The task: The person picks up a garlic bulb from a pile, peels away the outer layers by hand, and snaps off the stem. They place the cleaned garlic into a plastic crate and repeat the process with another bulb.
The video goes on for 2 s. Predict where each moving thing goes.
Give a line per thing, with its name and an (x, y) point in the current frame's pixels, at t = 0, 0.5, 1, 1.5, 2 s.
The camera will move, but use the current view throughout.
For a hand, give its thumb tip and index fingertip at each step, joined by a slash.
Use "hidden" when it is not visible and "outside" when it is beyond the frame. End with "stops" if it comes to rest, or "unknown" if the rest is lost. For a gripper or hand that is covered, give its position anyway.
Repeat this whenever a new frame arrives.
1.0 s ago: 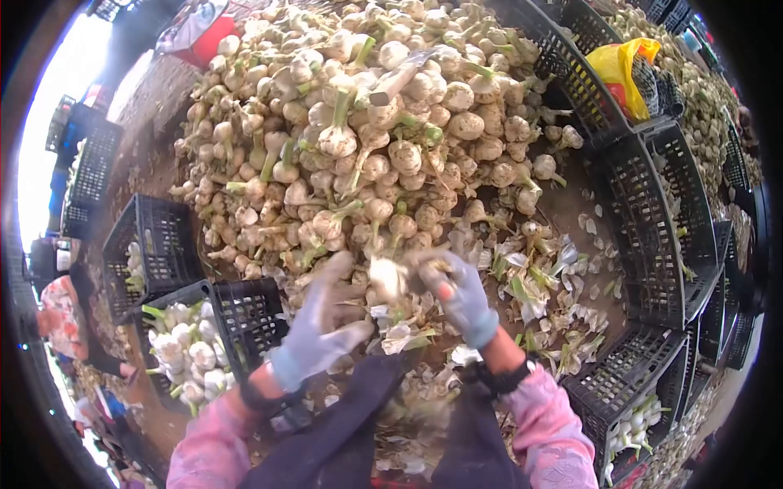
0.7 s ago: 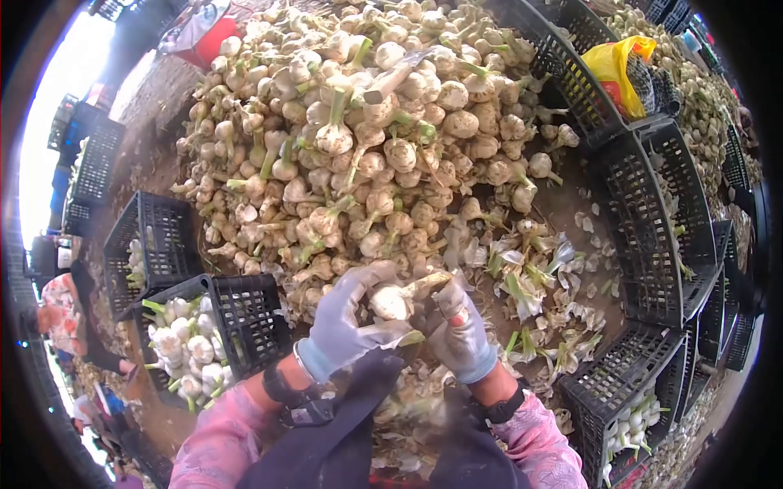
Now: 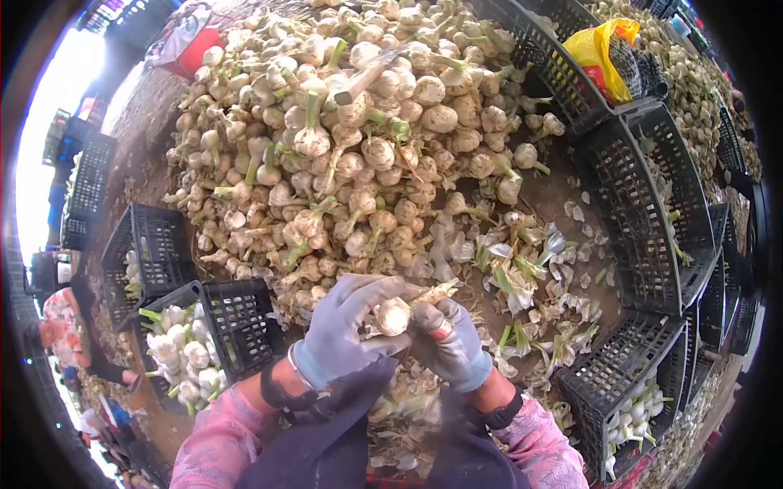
left hand: (406, 339)/(396, 286) (401, 330)/(391, 279) (404, 336)/(390, 284) (413, 321)/(389, 269) (398, 335)/(415, 282)
right hand: (426, 311)/(406, 296) (414, 309)/(399, 285) (408, 321)/(405, 292) (421, 315)/(422, 292) (460, 309)/(453, 283)

